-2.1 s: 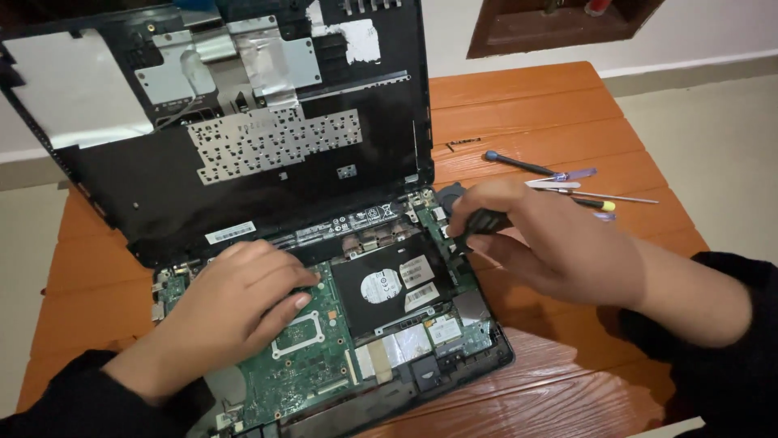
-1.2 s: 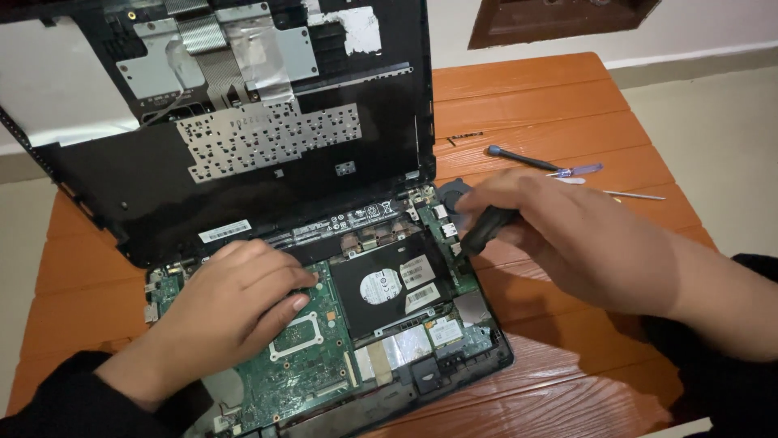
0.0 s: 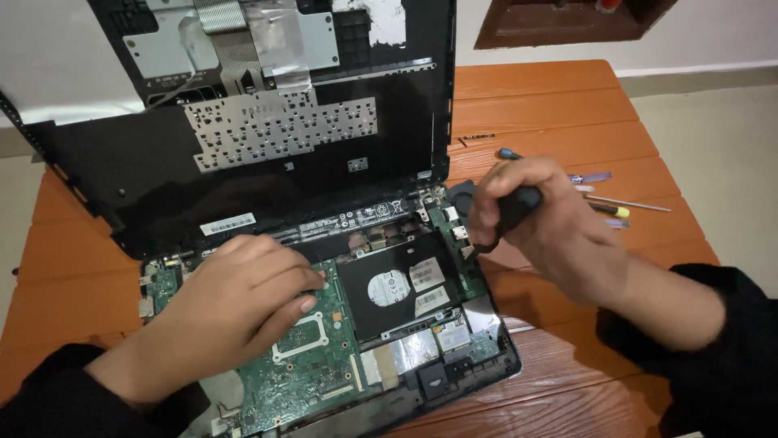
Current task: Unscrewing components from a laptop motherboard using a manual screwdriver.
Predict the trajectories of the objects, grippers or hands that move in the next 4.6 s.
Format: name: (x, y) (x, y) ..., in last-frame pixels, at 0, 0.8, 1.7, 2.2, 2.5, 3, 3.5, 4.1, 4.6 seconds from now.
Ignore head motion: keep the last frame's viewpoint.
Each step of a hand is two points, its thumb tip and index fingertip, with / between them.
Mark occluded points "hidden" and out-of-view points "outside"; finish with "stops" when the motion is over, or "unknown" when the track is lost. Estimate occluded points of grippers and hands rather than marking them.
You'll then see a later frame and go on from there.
black-handled screwdriver: (504, 217) (494, 239) (521, 223) (517, 249) (504, 220) (480, 126) (473, 136) (454, 140) (467, 145)
right hand: (544, 212)/(495, 199) (522, 236)/(493, 207) (589, 185)/(548, 190) (523, 262)/(492, 240) (474, 216)/(499, 210) (517, 91)/(475, 103) (492, 104)/(460, 121) (461, 140)/(399, 122) (446, 146)/(473, 126)

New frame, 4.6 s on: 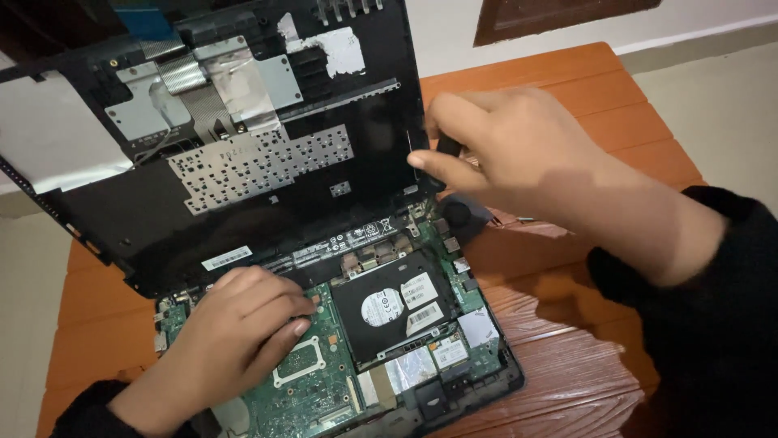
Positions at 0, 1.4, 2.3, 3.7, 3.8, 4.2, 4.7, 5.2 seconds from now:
black-handled screwdriver: (442, 156) (434, 167) (430, 174) (427, 187) (429, 185) (429, 184) (426, 182) (433, 158)
right hand: (421, 160)/(446, 136) (435, 175)/(386, 138) (408, 191)/(414, 167) (408, 191)/(439, 192) (411, 183)/(438, 186) (408, 183)/(437, 190) (417, 199)/(392, 184) (410, 181)/(422, 163)

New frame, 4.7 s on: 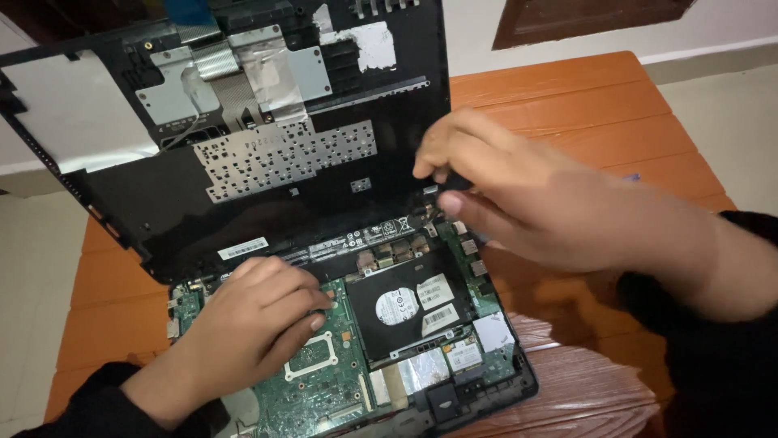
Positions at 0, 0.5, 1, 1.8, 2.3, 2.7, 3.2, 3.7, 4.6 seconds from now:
black-handled screwdriver: (456, 181) (461, 158) (457, 159) (458, 169) (454, 179) (451, 182) (444, 195) (524, 188) (512, 270)
left hand: (320, 317)/(329, 307) (327, 323)/(326, 313) (445, 198)/(411, 202) (470, 175)/(430, 169) (435, 167)/(451, 164) (458, 195)/(458, 173) (432, 189)/(431, 191) (549, 326)/(536, 331) (506, 350)/(509, 348)
right hand: (446, 198)/(420, 182) (436, 180)/(449, 163) (423, 179)/(444, 164) (426, 208)/(460, 190) (441, 206)/(443, 186) (445, 193)/(472, 190) (436, 218)/(436, 204) (507, 187)/(496, 184) (484, 266)/(475, 259)

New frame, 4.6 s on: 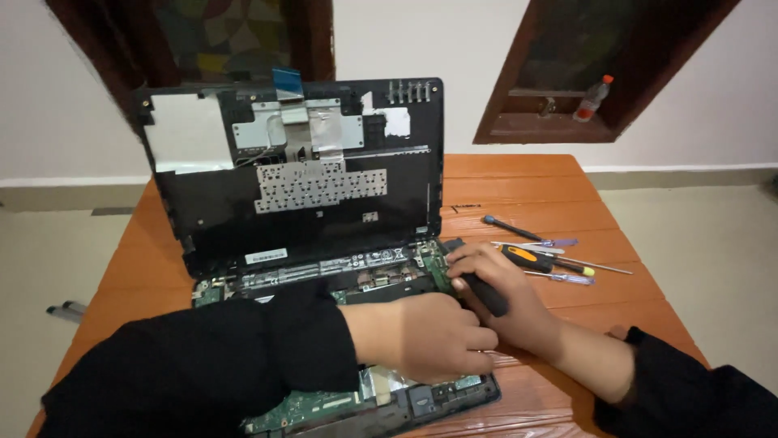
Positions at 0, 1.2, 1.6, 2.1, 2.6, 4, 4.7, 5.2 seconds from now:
black-handled screwdriver: (479, 287) (479, 300) (478, 300) (483, 304) (485, 307) (478, 240) (493, 209) (486, 247)
left hand: (472, 361)/(475, 360) (477, 377)/(463, 366) (475, 378)/(458, 369) (469, 381)/(457, 369) (473, 376)/(454, 374) (438, 372)/(439, 379) (435, 370)/(443, 376) (437, 372)/(445, 375)
right hand: (458, 282)/(451, 279) (458, 293)/(448, 287) (457, 292)/(448, 289) (460, 295)/(453, 293) (459, 300)/(453, 297) (453, 242)/(448, 236) (478, 200)/(469, 204) (457, 249)/(462, 263)

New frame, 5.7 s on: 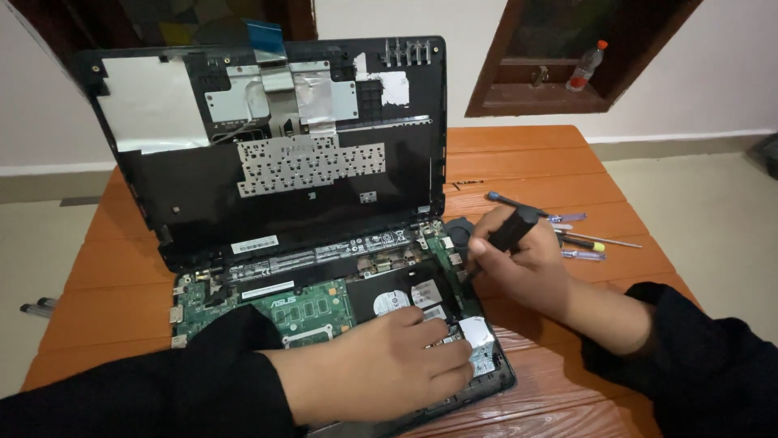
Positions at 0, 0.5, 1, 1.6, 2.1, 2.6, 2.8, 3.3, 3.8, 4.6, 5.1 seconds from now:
black-handled screwdriver: (504, 236) (503, 239) (502, 236) (491, 239) (506, 242) (490, 243) (501, 247) (500, 245) (487, 265) (420, 275) (405, 289)
left hand: (451, 363)/(457, 368) (448, 361)/(457, 366) (450, 362)/(460, 368) (447, 360)/(458, 367) (445, 367)/(459, 369) (445, 363)/(463, 369) (441, 360)/(462, 369) (445, 363)/(464, 367) (411, 404)/(439, 390) (384, 436)/(424, 400) (382, 432)/(422, 399)
right hand: (471, 240)/(474, 251) (474, 241)/(472, 249) (469, 242)/(468, 247) (527, 221)/(488, 199) (489, 234)/(511, 230) (493, 247)/(486, 221) (484, 246)/(508, 214) (499, 250)/(496, 223) (470, 277)/(485, 254) (406, 288)/(415, 252) (393, 310)/(408, 279)

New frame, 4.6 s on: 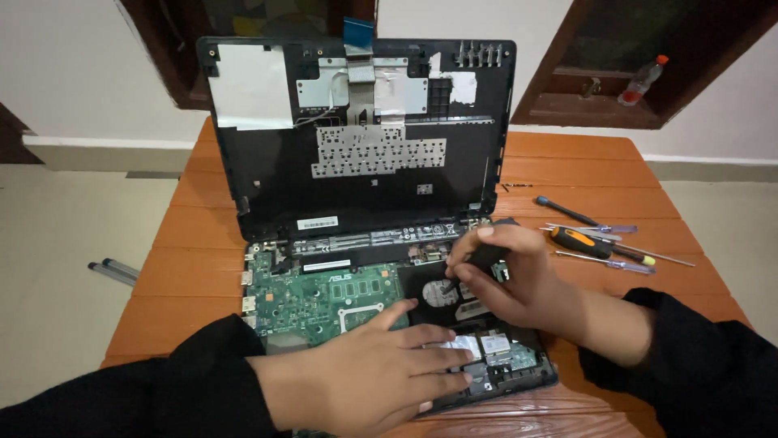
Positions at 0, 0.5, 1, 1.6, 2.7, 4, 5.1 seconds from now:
black-handled screwdriver: (483, 259) (466, 272) (466, 269) (437, 241) (448, 216) (457, 222) (442, 229)
left hand: (428, 410)/(467, 382) (427, 405)/(465, 381) (428, 405)/(464, 382) (431, 403)/(469, 381) (428, 406)/(466, 379) (471, 188)/(437, 201) (448, 209)/(448, 212)
right hand: (464, 272)/(483, 236) (448, 292)/(475, 260) (449, 294)/(477, 237) (405, 269)/(406, 241) (428, 227)/(436, 200) (419, 238)/(435, 235) (421, 248)/(435, 228)

